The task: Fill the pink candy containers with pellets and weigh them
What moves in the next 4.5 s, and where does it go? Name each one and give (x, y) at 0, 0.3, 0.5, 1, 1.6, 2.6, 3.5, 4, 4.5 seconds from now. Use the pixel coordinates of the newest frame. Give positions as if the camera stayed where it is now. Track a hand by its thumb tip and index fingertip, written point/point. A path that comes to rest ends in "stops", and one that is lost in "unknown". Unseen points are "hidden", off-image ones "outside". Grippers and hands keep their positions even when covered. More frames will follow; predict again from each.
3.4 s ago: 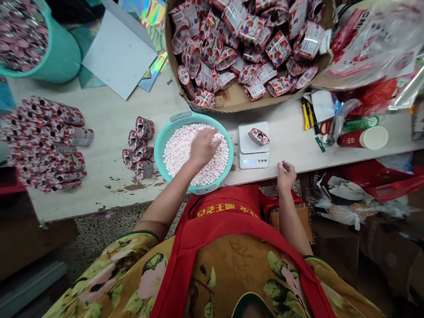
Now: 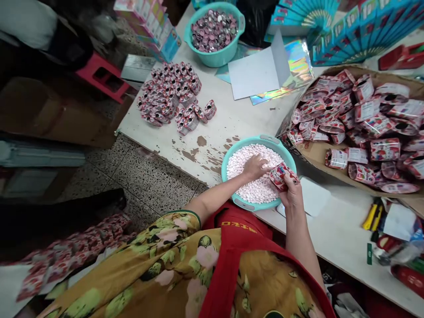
pink candy container: (280, 176) (279, 184) (274, 183) (270, 176) (274, 174) (277, 176) (317, 199) stops
pink candy container: hidden hidden hidden hidden hidden hidden hidden (332, 156) (319, 179)
right hand: (283, 175)/(286, 170) (274, 182)/(282, 175) (263, 183)/(271, 177) (261, 180)/(266, 172) (264, 180)/(270, 170) (269, 177)/(275, 167) (340, 190)/(351, 187) (326, 160)/(330, 158) (309, 180)/(316, 169)

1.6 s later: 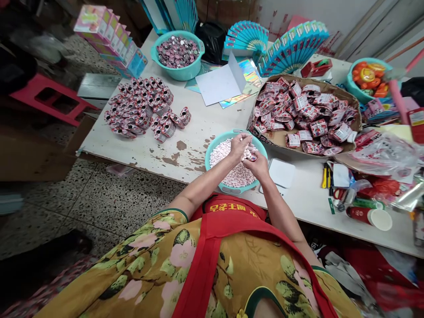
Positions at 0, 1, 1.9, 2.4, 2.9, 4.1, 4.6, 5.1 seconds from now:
pink candy container: (250, 155) (253, 156) (286, 170) stops
pink candy container: hidden hidden hidden (291, 138) (285, 148) (251, 157) (255, 155) (258, 154)
left hand: (256, 133)/(250, 138) (262, 130)/(254, 138) (251, 156)/(246, 155) (238, 137)/(241, 144) (243, 137)/(243, 143) (255, 133)/(249, 144) (256, 127)/(254, 140) (259, 128)/(258, 140)
right hand: (243, 160)/(246, 152) (246, 156)/(249, 150) (298, 157)/(304, 154) (286, 142)/(288, 140) (275, 151)/(278, 144) (243, 162)/(245, 155) (245, 157)/(248, 151) (248, 156)/(250, 151)

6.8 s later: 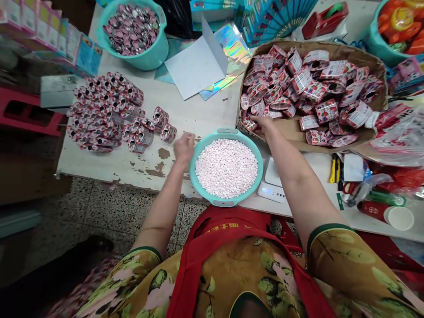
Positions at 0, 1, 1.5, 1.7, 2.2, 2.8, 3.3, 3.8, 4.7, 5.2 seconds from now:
pink candy container: hidden (286, 165) (286, 165) (286, 165) (286, 165) (286, 165) (286, 165) (233, 134) (174, 136) (174, 136)
pink candy container: (250, 122) (246, 170) (234, 164) (234, 163) (238, 164) (241, 165) (278, 187) (290, 166) stops
pink candy container: hidden hidden hidden hidden hidden hidden hidden hidden (283, 110) (266, 168)
right hand: (248, 112)/(254, 112) (238, 175)/(243, 165) (226, 171)/(229, 160) (227, 171)/(230, 161) (231, 171)/(234, 161) (231, 171)/(237, 161) (274, 191)/(280, 182) (288, 168)/(297, 165) (278, 115)/(285, 110) (263, 169)/(268, 159)

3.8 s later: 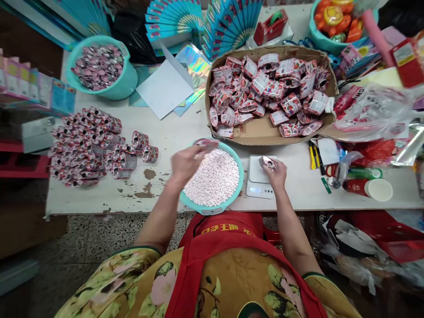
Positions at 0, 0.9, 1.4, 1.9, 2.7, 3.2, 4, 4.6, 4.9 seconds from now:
pink candy container: (206, 145) (155, 156) stops
pink candy container: hidden (245, 115) (239, 171) (213, 176) (216, 172) (217, 171) (219, 174) (232, 182) (264, 194)
left hand: (206, 152)/(203, 150) (215, 166)/(210, 164) (206, 156)/(208, 163) unknown
right hand: (265, 166)/(274, 161) (243, 120)/(249, 114) (236, 172)/(241, 161) (208, 182)/(209, 171) (209, 177)/(211, 168) (210, 177)/(212, 168) (210, 178)/(213, 167) (226, 187)/(228, 176) (259, 196)/(260, 189)

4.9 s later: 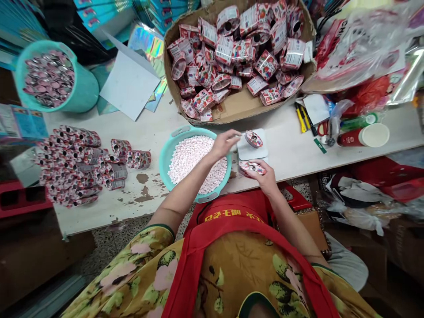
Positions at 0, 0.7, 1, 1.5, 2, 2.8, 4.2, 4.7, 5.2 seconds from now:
pink candy container: (254, 139) (146, 163) (150, 172) hidden hidden (152, 177) stops
pink candy container: (252, 167) (253, 140) (250, 141) (250, 141) (250, 141) (251, 137) (253, 141) stops
left hand: (240, 137)/(239, 138) (144, 164)/(143, 167) (145, 173)/(143, 177) unknown
right hand: (247, 171)/(249, 163) (250, 142)/(258, 134) (261, 144)/(271, 136) (257, 145)/(265, 138) (270, 148)/(276, 146) (244, 142)/(251, 135) (255, 146)/(264, 136) (283, 160)/(287, 157) (289, 169)/(291, 167)

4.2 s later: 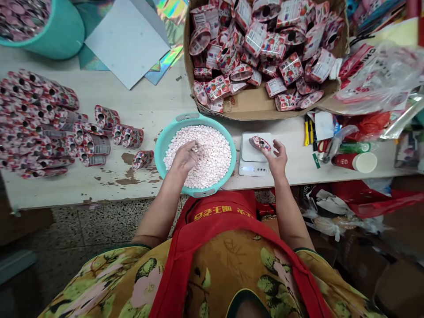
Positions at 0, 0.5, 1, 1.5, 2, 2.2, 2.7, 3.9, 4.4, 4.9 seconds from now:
pink candy container: (261, 145) (261, 144) (261, 144) (263, 146) (265, 142) (251, 130) (145, 134) (140, 140) stops
pink candy container: (321, 65) (321, 65) (321, 65) (321, 65) (321, 65) (319, 64) (321, 70) (212, 158) stops
left hand: (197, 142)/(196, 141) (209, 149)/(208, 147) (239, 145)/(237, 145) (258, 145)/(264, 144) (266, 148)/(262, 150) (248, 136)/(245, 138) (143, 139)/(144, 143) (184, 141)/(189, 145) (185, 134)/(186, 143) (189, 129)/(191, 142)
right hand: (263, 151)/(272, 142) (285, 169)/(288, 166) (287, 179)/(288, 176) (289, 179)/(289, 177) (327, 104)/(335, 96) (319, 60)/(333, 53) (297, 76)/(313, 64) (199, 166)/(201, 155) stops

